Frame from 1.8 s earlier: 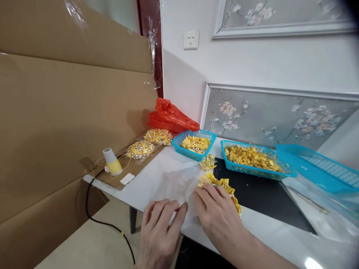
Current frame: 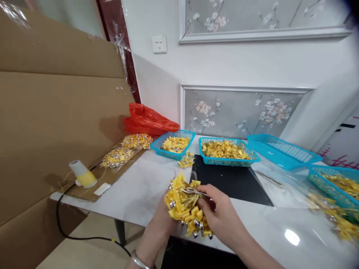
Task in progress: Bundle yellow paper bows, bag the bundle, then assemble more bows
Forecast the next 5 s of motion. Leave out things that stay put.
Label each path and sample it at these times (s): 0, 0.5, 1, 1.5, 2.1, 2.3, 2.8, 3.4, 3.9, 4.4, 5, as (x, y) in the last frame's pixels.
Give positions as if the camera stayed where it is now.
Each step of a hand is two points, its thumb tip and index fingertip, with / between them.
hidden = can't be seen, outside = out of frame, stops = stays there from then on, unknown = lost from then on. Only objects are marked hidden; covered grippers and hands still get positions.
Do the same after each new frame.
clear plastic bag: (171, 193) (168, 190) (181, 188) (184, 183) (199, 187) (192, 181) (187, 180) (187, 181) (194, 192) (195, 197) (193, 197)
bundle of yellow bows: (188, 205) (192, 209) (202, 207) (204, 201) (207, 193) (208, 198) (209, 198) (208, 204) (215, 201) (213, 209) (212, 211)
left hand: (187, 202)/(193, 193) (176, 188)/(180, 198) (183, 187)/(186, 194) (193, 187)/(197, 183) (187, 190)/(191, 176) (176, 179)/(168, 166) (194, 186)/(200, 184) (205, 201)/(205, 199) (215, 215)/(219, 208) (203, 218)/(207, 231) (196, 188)/(200, 196)
right hand: (202, 198)/(194, 194) (208, 209)/(196, 205) (219, 208)/(207, 202) (205, 197)/(197, 192) (213, 186)/(205, 181) (216, 189)/(206, 185) (213, 197)/(203, 183) (214, 208)/(201, 197) (226, 202)/(214, 186) (221, 211)/(215, 203) (213, 211)/(205, 204)

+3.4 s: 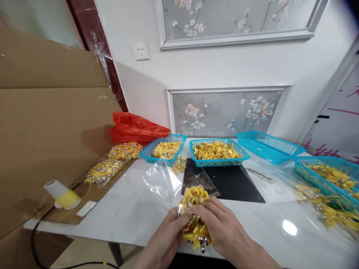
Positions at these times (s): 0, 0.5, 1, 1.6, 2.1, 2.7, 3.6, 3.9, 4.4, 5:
clear plastic bag: (177, 191) (184, 202) (185, 208) (184, 207) (173, 202) (174, 204) (189, 196) (192, 189) (203, 198) (198, 201)
bundle of yellow bows: (195, 215) (202, 211) (203, 220) (202, 222) (197, 217) (195, 207) (207, 203) (208, 207) (209, 207) (197, 202)
left hand: (195, 211)/(195, 208) (206, 225)/(210, 216) (194, 230)/(198, 244) (188, 196)/(192, 205) (188, 205)/(197, 204) (189, 203)/(198, 209) (208, 230)/(217, 227) (184, 203)/(190, 190) (199, 201)/(206, 197) (205, 215)/(208, 206)
right hand: (204, 217)/(190, 208) (216, 209)/(203, 193) (214, 218)/(207, 211) (206, 220)/(197, 212) (196, 215)/(188, 208) (200, 207)/(195, 191) (221, 193)/(215, 189) (222, 199)/(219, 192) (225, 209)/(216, 182) (218, 216)/(206, 204)

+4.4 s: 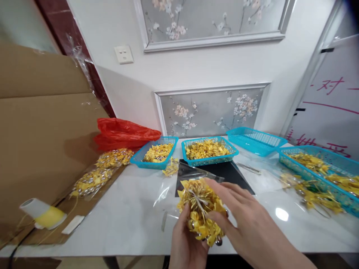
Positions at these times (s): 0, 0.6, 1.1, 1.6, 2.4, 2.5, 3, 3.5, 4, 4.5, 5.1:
clear plastic bag: (194, 200) (190, 203) (195, 203) (193, 196) (209, 192) (211, 198) (207, 218) (219, 237) (219, 225) (214, 233) (218, 231)
bundle of yellow bows: (201, 208) (189, 204) (191, 204) (193, 201) (206, 195) (208, 200) (205, 225) (214, 243) (219, 232) (216, 240) (220, 241)
left hand: (192, 203)/(199, 198) (197, 216)/(200, 207) (195, 214)/(203, 206) (190, 245)/(195, 219) (189, 165)/(195, 169) (187, 171)/(193, 174) (175, 200)/(190, 192) (169, 203)/(187, 186) (187, 185)/(194, 177) (185, 199)/(196, 193) (187, 197)/(194, 190)
right hand: (215, 208)/(204, 183) (210, 216)/(198, 205) (222, 191)/(222, 187) (202, 169)/(200, 177) (236, 174)/(238, 185) (236, 170)/(240, 187) (227, 173)/(251, 190) (249, 177)/(273, 197) (232, 197)/(228, 200) (233, 200)/(220, 197) (233, 195)/(230, 193)

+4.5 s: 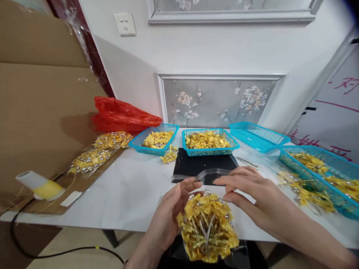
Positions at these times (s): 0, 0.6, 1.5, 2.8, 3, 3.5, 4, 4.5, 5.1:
clear plastic bag: (206, 220) (210, 219) (216, 227) (204, 209) (204, 206) (205, 208) (210, 228) (211, 228) (206, 227)
bundle of yellow bows: (208, 226) (211, 227) (216, 236) (203, 217) (204, 213) (205, 216) (211, 239) (212, 236) (205, 235)
left hand: (180, 186)/(191, 181) (182, 184)/(190, 179) (189, 199)/(199, 194) (186, 185)/(204, 174) (183, 182)/(201, 172) (172, 172)/(190, 169) (183, 184)/(197, 189) (184, 190)/(186, 192) (186, 192)/(191, 188)
right hand: (229, 191)/(217, 187) (229, 186)/(225, 184) (240, 198)/(237, 210) (207, 223)/(211, 211) (224, 206)/(207, 195) (225, 176)/(226, 187) (231, 197)/(229, 197) (231, 189)/(231, 191) (188, 192)/(183, 195)

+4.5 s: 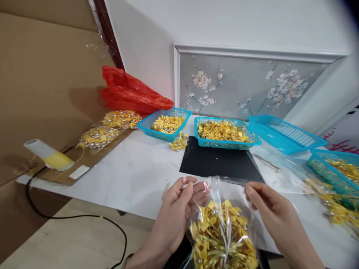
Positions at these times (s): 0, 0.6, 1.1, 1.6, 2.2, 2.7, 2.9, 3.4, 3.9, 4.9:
clear plastic bag: (222, 228) (218, 229) (220, 229) (219, 230) (221, 231) (222, 236) (222, 237) (220, 230) (221, 224) (231, 214)
bundle of yellow bows: (223, 238) (217, 238) (219, 238) (218, 239) (220, 241) (221, 246) (220, 245) (220, 239) (221, 233) (231, 222)
thin adhesive backing strip: hidden hidden hidden hidden hidden hidden hidden (201, 176) (245, 165) hidden
left hand: (194, 181)/(195, 184) (197, 184)/(203, 180) (197, 184)/(205, 180) (197, 183)/(204, 179) (200, 186)/(208, 180) (198, 188)/(204, 189) (197, 185)/(203, 188) (196, 181)/(203, 185) (189, 179)/(194, 183) (199, 172)/(201, 172)
right hand: (250, 188)/(248, 189) (198, 185)/(192, 186) (203, 179)/(194, 180) (206, 183)/(196, 185) (210, 183)/(198, 185) (206, 190)/(196, 185) (204, 188)/(197, 186) (207, 170)/(200, 175) (266, 155)/(259, 154) (280, 199)/(271, 181)

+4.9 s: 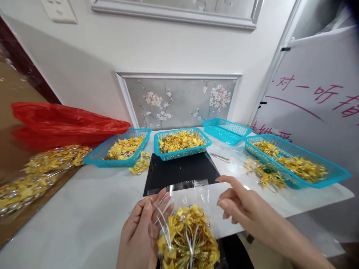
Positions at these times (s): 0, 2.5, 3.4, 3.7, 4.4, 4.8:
clear plastic bag: (188, 230) hidden (189, 244) (189, 239) (188, 236) (189, 236)
bundle of yellow bows: (188, 239) hidden (189, 249) (191, 244) (190, 240) (190, 240)
right hand: (220, 197)/(215, 183) (288, 193)/(277, 189) (214, 191)/(214, 201) (214, 189)/(213, 195) (213, 190)/(209, 186) (217, 192)/(211, 194)

